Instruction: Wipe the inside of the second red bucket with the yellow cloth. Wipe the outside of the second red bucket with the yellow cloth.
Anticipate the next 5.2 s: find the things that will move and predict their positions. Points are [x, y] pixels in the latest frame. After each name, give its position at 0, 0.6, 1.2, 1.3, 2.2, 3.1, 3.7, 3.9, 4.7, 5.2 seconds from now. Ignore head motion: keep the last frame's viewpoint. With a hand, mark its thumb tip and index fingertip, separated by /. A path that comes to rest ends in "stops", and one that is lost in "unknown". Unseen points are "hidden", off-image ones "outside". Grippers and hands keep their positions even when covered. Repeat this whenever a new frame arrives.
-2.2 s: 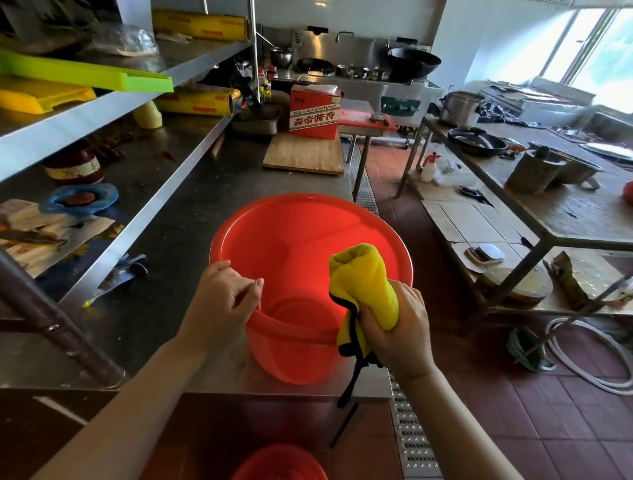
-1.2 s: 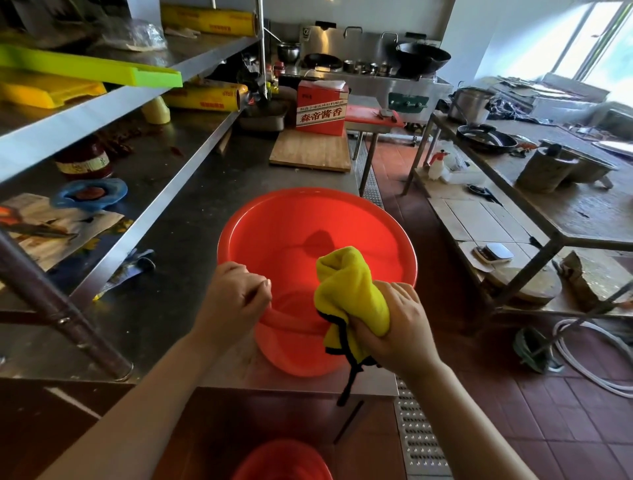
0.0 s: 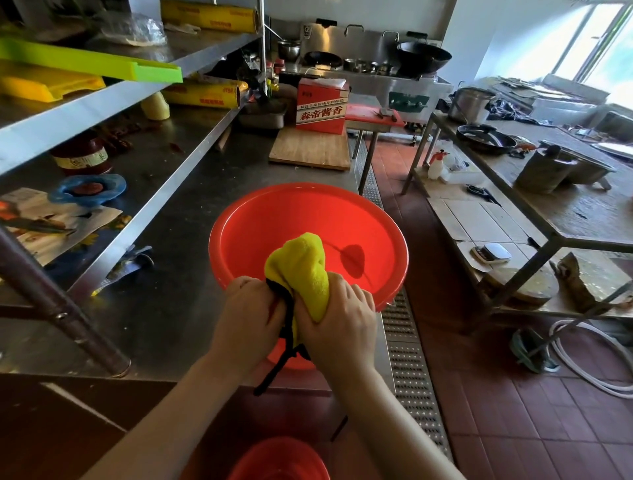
red plastic bucket: [309, 262] [307, 267] [309, 269] [310, 271] [315, 265] [296, 263] [297, 286] [286, 291] [280, 291] [291, 289]
yellow cloth with black trim: [298, 282] [327, 288] [369, 284] [377, 289] [408, 323] [392, 280] [341, 268] [320, 269] [304, 273] [269, 265]
left hand: [281, 293]/[281, 314] [272, 265]/[265, 298] [273, 264]/[264, 296] [273, 264]/[264, 295] [370, 318]/[389, 286] [325, 283]/[332, 242] [254, 284]/[247, 252] [234, 290]/[228, 263] [251, 251]/[221, 215] [230, 249]/[225, 217]
right hand: [297, 293]/[320, 285] [327, 301]/[345, 281] [370, 298]/[377, 276] [372, 304]/[385, 281] [385, 340]/[390, 320] [376, 293]/[396, 267] [334, 274]/[346, 266] [316, 276]/[329, 270] [302, 269]/[312, 258] [239, 268]/[251, 238]

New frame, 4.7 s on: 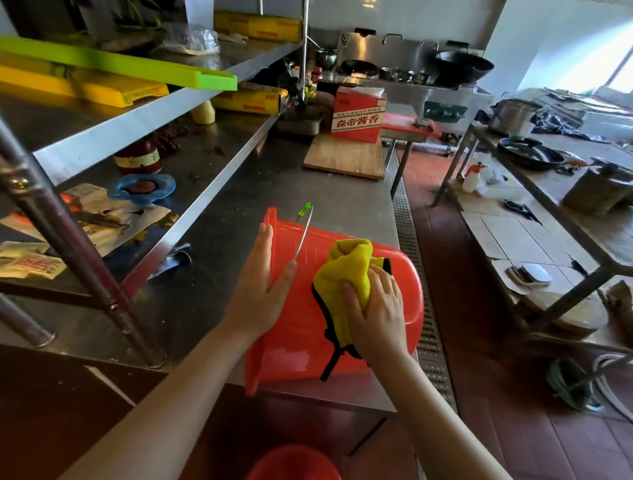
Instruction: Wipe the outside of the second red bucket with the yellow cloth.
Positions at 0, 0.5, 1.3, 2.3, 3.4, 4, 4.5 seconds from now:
red plastic bucket: [321, 302] [334, 300] [330, 298] [326, 300] [332, 323] [337, 332] [331, 331]
yellow cloth with black trim: [345, 285] [311, 274] [399, 284] [348, 269] [412, 294] [329, 286] [372, 287]
left hand: [296, 259]/[268, 222] [276, 256]/[274, 224] [276, 261]/[269, 228] [274, 268]/[265, 234] [282, 244]/[267, 217] [272, 253]/[263, 227] [277, 255]/[265, 227]
right hand: [346, 282]/[353, 270] [283, 275]/[295, 246] [392, 269]/[400, 266] [333, 250]/[346, 257] [409, 275]/[421, 285] [288, 260]/[283, 253] [357, 265]/[361, 273]

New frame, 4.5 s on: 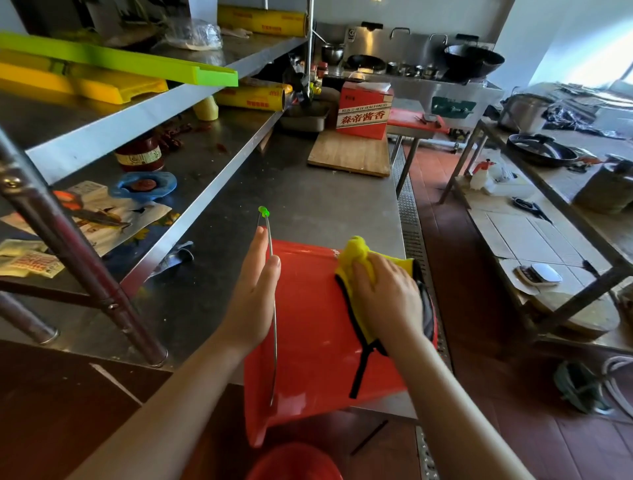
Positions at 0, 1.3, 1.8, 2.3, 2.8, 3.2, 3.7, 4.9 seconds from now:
red plastic bucket: [331, 335] [336, 337] [340, 334] [338, 331] [332, 320] [331, 312] [335, 322] [333, 324]
yellow cloth with black trim: [374, 289] [330, 281] [409, 289] [427, 310] [430, 314] [410, 301] [328, 282] [407, 303]
left hand: [276, 257]/[265, 226] [279, 266]/[261, 233] [290, 260]/[272, 231] [292, 259]/[282, 222] [283, 264]/[278, 224] [286, 268]/[270, 224] [282, 287]/[267, 239] [294, 248]/[274, 217]
right hand: [359, 266]/[363, 274] [303, 243]/[316, 268] [407, 252]/[410, 275] [430, 268]/[436, 274] [433, 266]/[437, 289] [408, 266]/[408, 275] [287, 240]/[284, 246] [414, 265]/[414, 283]

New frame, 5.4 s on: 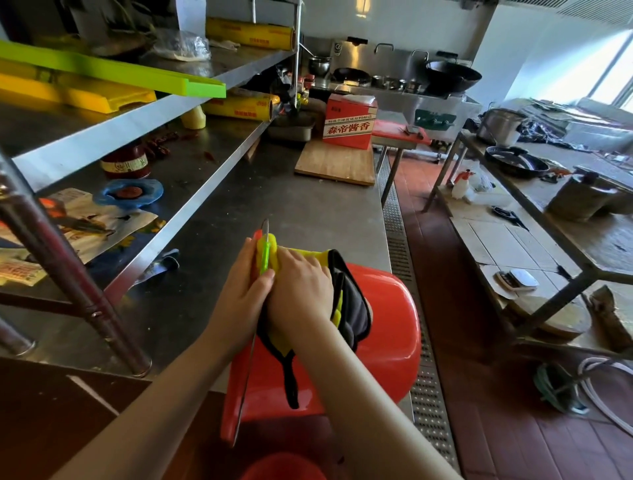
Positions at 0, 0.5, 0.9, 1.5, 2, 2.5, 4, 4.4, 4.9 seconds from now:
red plastic bucket: [321, 336] [318, 336] [319, 335] [321, 345] [320, 338] [326, 313] [318, 316] [312, 320] [321, 332]
yellow cloth with black trim: [316, 297] [376, 301] [406, 312] [320, 293] [366, 311] [416, 329] [315, 290] [360, 295] [399, 309]
left hand: [274, 271]/[262, 234] [277, 271]/[257, 235] [277, 279]/[256, 240] [272, 299]/[254, 249] [284, 263]/[258, 238] [285, 294]/[263, 247] [269, 270]/[256, 232] [270, 292]/[254, 245] [277, 256]/[258, 228]
right hand: [269, 268]/[273, 268] [370, 268]/[374, 281] [405, 277]/[405, 293] [273, 260]/[275, 264] [346, 279]/[354, 290] [420, 287]/[414, 301] [265, 265]/[266, 235] [338, 254]/[343, 263] [386, 268]/[388, 282]

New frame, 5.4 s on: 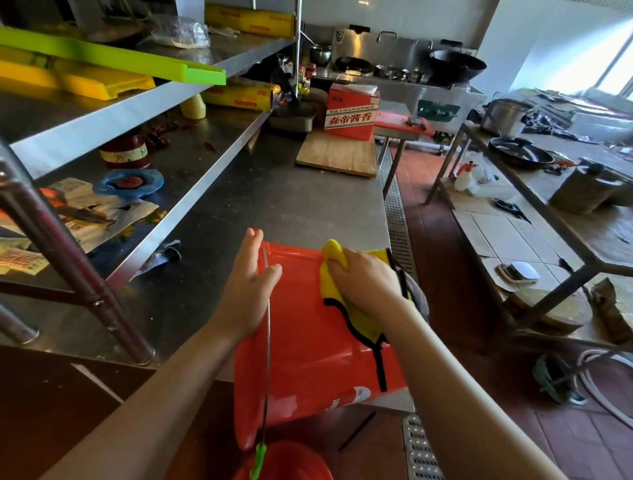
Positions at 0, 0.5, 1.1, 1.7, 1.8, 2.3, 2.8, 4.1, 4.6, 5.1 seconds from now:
red plastic bucket: [321, 332] [325, 340] [326, 345] [327, 351] [327, 352] [326, 349] [330, 312] [324, 308] [331, 320] [331, 327]
yellow cloth with black trim: [366, 294] [340, 293] [399, 297] [336, 293] [337, 295] [383, 303] [422, 338] [375, 302] [407, 308] [408, 321]
left hand: [280, 260]/[260, 226] [274, 262]/[261, 231] [279, 293]/[255, 244] [279, 291]/[252, 248] [279, 292]/[255, 248] [274, 266]/[265, 259] [287, 301]/[278, 254] [271, 298]/[267, 274] [283, 314]/[278, 274] [293, 248]/[282, 235]
right hand: [330, 251]/[336, 261] [293, 249]/[299, 265] [385, 255]/[392, 267] [274, 247]/[286, 259] [274, 247]/[287, 262] [357, 266]/[368, 276] [422, 286]/[430, 301] [344, 261]/[350, 254] [398, 263]/[400, 277] [402, 273]/[403, 288]

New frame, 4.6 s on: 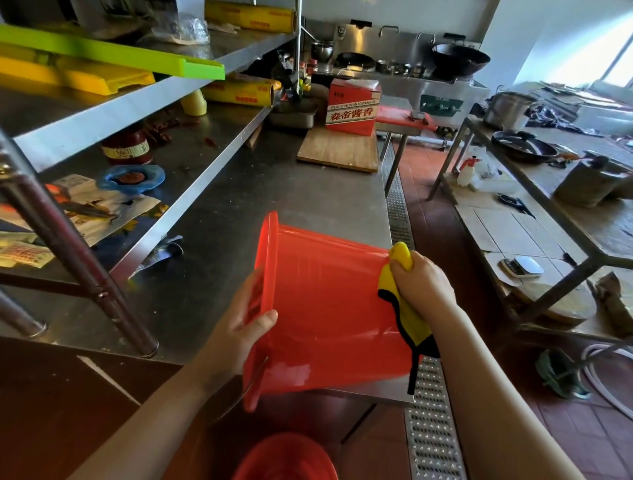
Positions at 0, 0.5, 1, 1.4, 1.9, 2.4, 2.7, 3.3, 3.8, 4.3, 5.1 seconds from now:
red plastic bucket: [328, 309] [329, 317] [336, 290] [339, 282] [333, 285] [334, 289] [334, 292] [338, 296] [335, 297] [335, 300] [333, 295]
yellow cloth with black trim: [405, 299] [407, 312] [359, 282] [340, 279] [401, 289] [404, 288] [363, 273] [348, 280] [408, 289] [392, 286] [393, 295]
left hand: [281, 303]/[276, 265] [291, 239]/[281, 228] [300, 237]/[291, 210] [290, 241]/[285, 218] [292, 261]/[283, 232] [289, 278]/[284, 245] [293, 290]/[280, 254] [293, 220]/[271, 207] [295, 230]/[276, 209] [293, 265]/[282, 231] [292, 264]/[284, 237]
right hand: [396, 254]/[399, 269] [400, 264]/[401, 279] [317, 246]/[330, 227] [293, 254]/[303, 227] [389, 242]/[393, 242] [393, 241]/[394, 251] [323, 234]/[330, 233] [302, 244]/[308, 226] [395, 243]/[396, 258] [365, 237]/[370, 252] [365, 249]/[369, 248]

